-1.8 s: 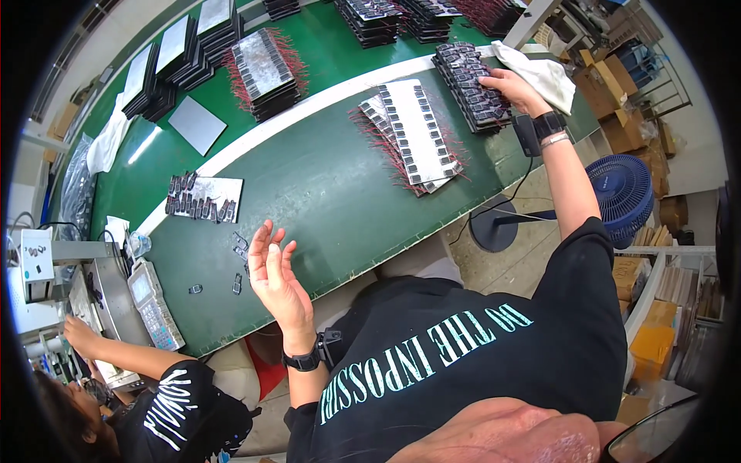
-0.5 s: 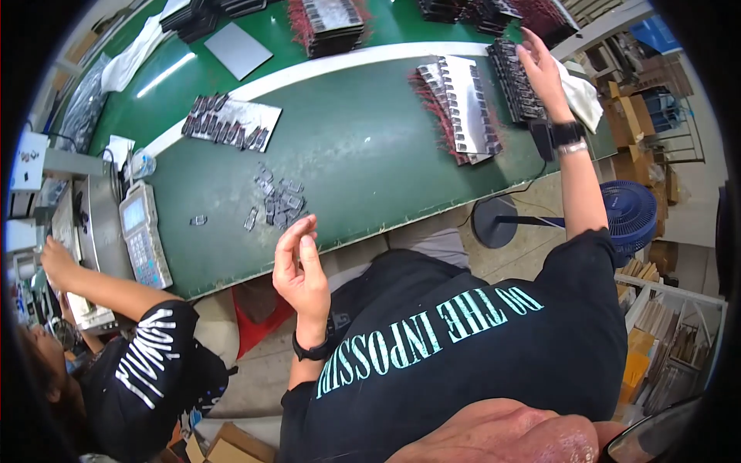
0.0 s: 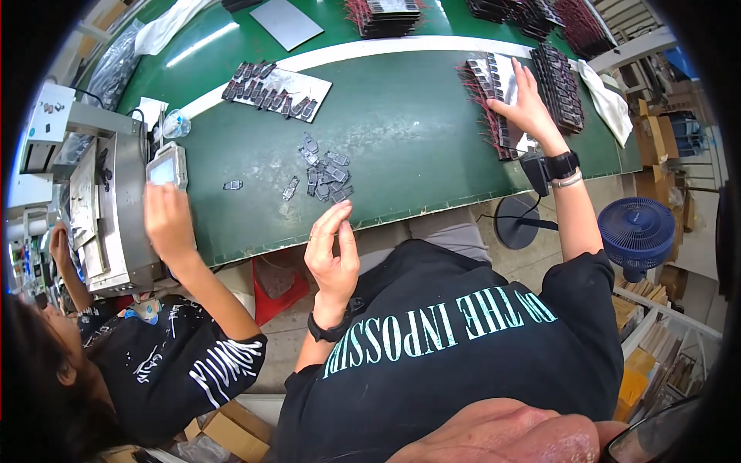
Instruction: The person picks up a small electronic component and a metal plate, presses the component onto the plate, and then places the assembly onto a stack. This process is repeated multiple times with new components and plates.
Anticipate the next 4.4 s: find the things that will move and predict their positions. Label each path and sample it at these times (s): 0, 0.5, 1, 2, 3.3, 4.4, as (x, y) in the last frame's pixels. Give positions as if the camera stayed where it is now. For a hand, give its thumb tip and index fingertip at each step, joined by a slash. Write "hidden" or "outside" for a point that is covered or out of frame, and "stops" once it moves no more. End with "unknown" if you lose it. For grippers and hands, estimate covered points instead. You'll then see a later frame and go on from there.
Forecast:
stack of metal trays with red-wired components: (500, 102) (510, 108) (503, 108) (457, 103) (466, 114) (466, 114)
small black wired component: hidden hidden hidden hidden (527, 82) (418, 150)
left hand: (344, 223)/(346, 208) (375, 210)/(382, 199) (388, 202)/(396, 190) (368, 176)/(330, 132) (354, 173)/(347, 157) (409, 167)/(401, 149)
right hand: (489, 101)/(517, 60) (487, 63)/(499, 52) (475, 65)/(480, 53) (448, 133)/(468, 84) (526, 88)/(517, 76) (430, 148)/(421, 142)

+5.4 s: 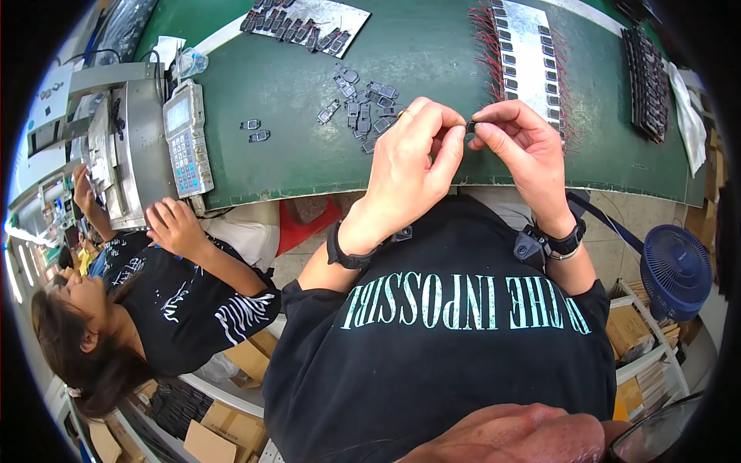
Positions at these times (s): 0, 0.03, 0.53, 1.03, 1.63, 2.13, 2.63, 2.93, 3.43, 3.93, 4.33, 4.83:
small black plate: hidden hidden hidden (467, 146) (467, 146) (467, 146) (467, 146) (467, 146) (475, 144) (513, 134) (524, 146) (528, 144)
small black wired component: (470, 126) (470, 128) (490, 161) (510, 177) (509, 155) (501, 159) (578, 148) (584, 149) (550, 155) (521, 137) (527, 147) (531, 145)
left hand: (458, 133)/(454, 127) (458, 133)/(455, 128) (472, 139)/(473, 143) (442, 128)/(444, 155) (488, 157)/(489, 150) (485, 157)/(480, 156) (399, 212)/(389, 219) (423, 204)/(408, 191) (461, 150)/(460, 134) (500, 142)/(500, 113) (503, 148)/(507, 122) (507, 149)/(511, 128)
right hand: (482, 130)/(477, 117) (483, 131)/(478, 117) (493, 153)/(483, 143) (508, 165)/(492, 153) (509, 148)/(500, 135) (501, 151)/(493, 138) (578, 143)/(564, 122) (587, 143)/(575, 123) (550, 147)/(543, 132) (523, 133)/(519, 122) (526, 140)/(519, 126) (520, 146)/(515, 122)

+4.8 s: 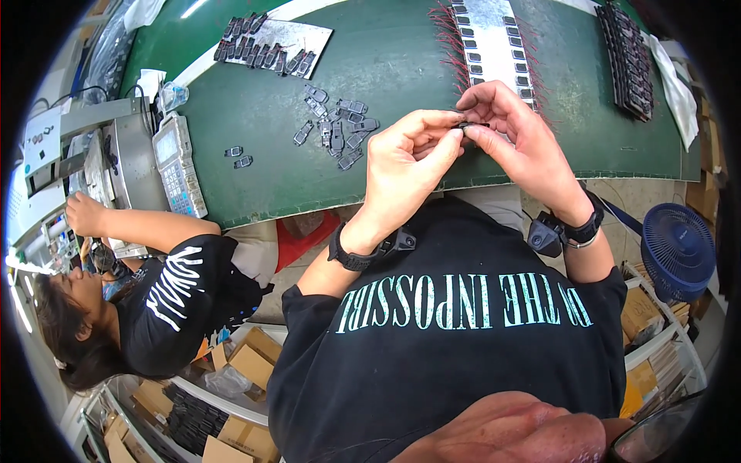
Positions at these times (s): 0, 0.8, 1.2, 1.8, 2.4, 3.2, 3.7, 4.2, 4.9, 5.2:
small black plate: (463, 126) (499, 5) stops
small black wired component: (465, 126) (496, 5) stops
small black plate: hidden hidden hidden hidden (437, 130) (448, 129) (446, 133) (495, 17) (501, 20) (501, 20)
small black wired component: hidden hidden hidden (504, 19) (447, 131) (450, 129) (449, 133) (492, 17) (497, 21) (497, 21)
left hand: (455, 138)/(457, 117) (440, 150)/(445, 158) (348, 130)/(349, 122) (368, 136)/(366, 126) (437, 144)/(429, 111) (447, 143)/(441, 117) (441, 145)/(440, 126) (442, 139)/(441, 112) (432, 153)/(442, 142) (355, 141)/(357, 126)
right hand: (468, 132)/(459, 110) (504, 7)/(500, 2) (527, 22)/(521, 11) (519, 28)/(516, 16) (464, 136)/(453, 120) (464, 128)/(457, 118) (454, 138)/(448, 117) (507, 19)/(505, 13) (511, 31)/(516, 25) (503, 29)/(511, 23)

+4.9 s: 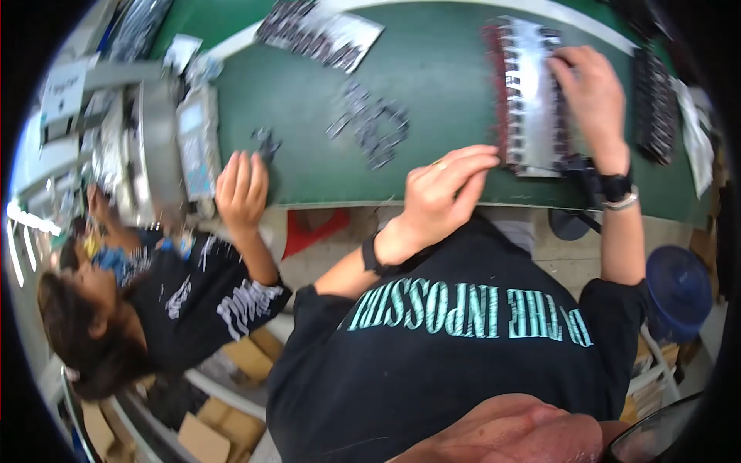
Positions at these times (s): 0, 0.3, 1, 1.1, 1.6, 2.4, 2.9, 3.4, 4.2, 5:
small black plate: hidden hidden (420, 111) (449, 119) (480, 127) (470, 133) hidden hidden (491, 159) (491, 159)
small black wired component: hidden (560, 60) (552, 125) (522, 140) (487, 128) (489, 131) (485, 138) (505, 156) (511, 186) (508, 210)
left hand: (471, 167)/(483, 158) (397, 142)/(401, 128) (420, 122)/(433, 113) (441, 116)/(448, 105) (469, 125)/(476, 118) (454, 129)/(457, 122) (468, 148)/(471, 139) (483, 160)/(486, 154) (490, 179)/(499, 172) (489, 202)/(497, 198)
right hand: (559, 61)/(564, 56) (550, 57)/(558, 52) (560, 134)/(551, 115) (533, 144)/(525, 125) (499, 134)/(496, 122) (497, 135)/(496, 128) (497, 141)/(495, 133) (516, 159)/(514, 148) (521, 189)/(528, 165) (517, 219)/(533, 206)

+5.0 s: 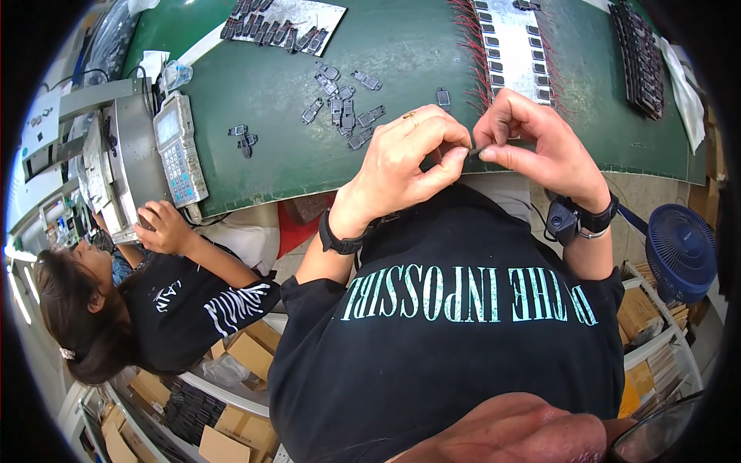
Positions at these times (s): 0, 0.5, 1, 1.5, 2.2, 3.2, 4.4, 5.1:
small black plate: (443, 98) (443, 98) (436, 101) (437, 100) (441, 112) (501, 18) (512, 18) (512, 18)
small black wired component: (475, 152) (518, 114) (527, 95) (445, 99) (445, 111) (497, 18) (508, 18) (508, 18)
small black wired component: hidden hidden hidden hidden hidden hidden (524, 35) (461, 87)
left hand: (455, 148)/(460, 141) (431, 210)/(408, 213) (422, 107)/(432, 95) (441, 113)/(440, 91) (439, 123)/(430, 86) (436, 123)/(434, 85) (356, 86)/(366, 83) (436, 83)/(440, 69)
right hand: (486, 159)/(499, 142) (527, 121)/(517, 101) (537, 103)/(530, 86) (458, 104)/(455, 92) (452, 112)/(447, 99) (513, 24)/(510, 14) (532, 36)/(532, 26) (475, 91)/(472, 80)

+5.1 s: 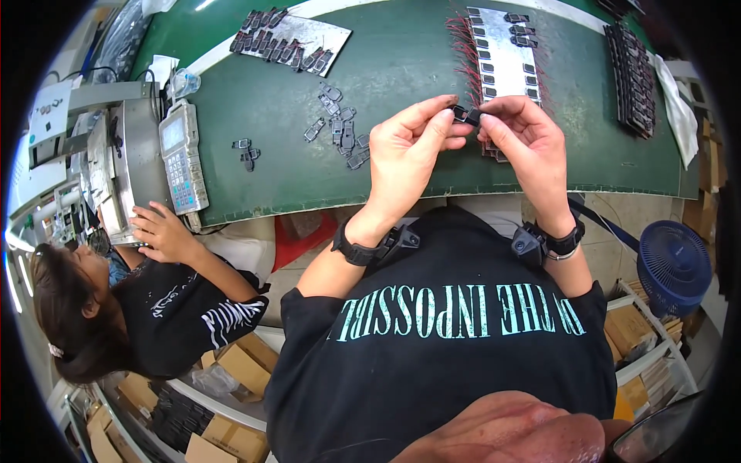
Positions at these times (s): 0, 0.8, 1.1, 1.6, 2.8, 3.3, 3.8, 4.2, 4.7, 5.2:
small black plate: (459, 113) hidden hidden hidden (426, 142) (426, 142) (430, 145) (435, 139) (448, 139) (454, 144)
small black wired component: (474, 117) (469, 128) (467, 136) (463, 160) (464, 181) (486, 155) (514, 136) (474, 145) (461, 133) (459, 139)
left hand: (449, 112)/(454, 97) (454, 138)/(455, 131) (450, 143)/(452, 136) (442, 150)/(439, 149) (447, 181)/(448, 178) (429, 210)/(429, 209) (418, 141)/(425, 134) (426, 141)/(430, 129) (446, 148)/(448, 120) (455, 151)/(455, 125)
right hand: (487, 122)/(484, 109) (481, 134)/(478, 117) (479, 142)/(473, 127) (474, 158)/(466, 147) (473, 182)/(473, 162) (494, 162)/(483, 139) (522, 139)/(515, 125) (487, 144)/(480, 131) (475, 140)/(471, 128) (477, 138)/(471, 127)

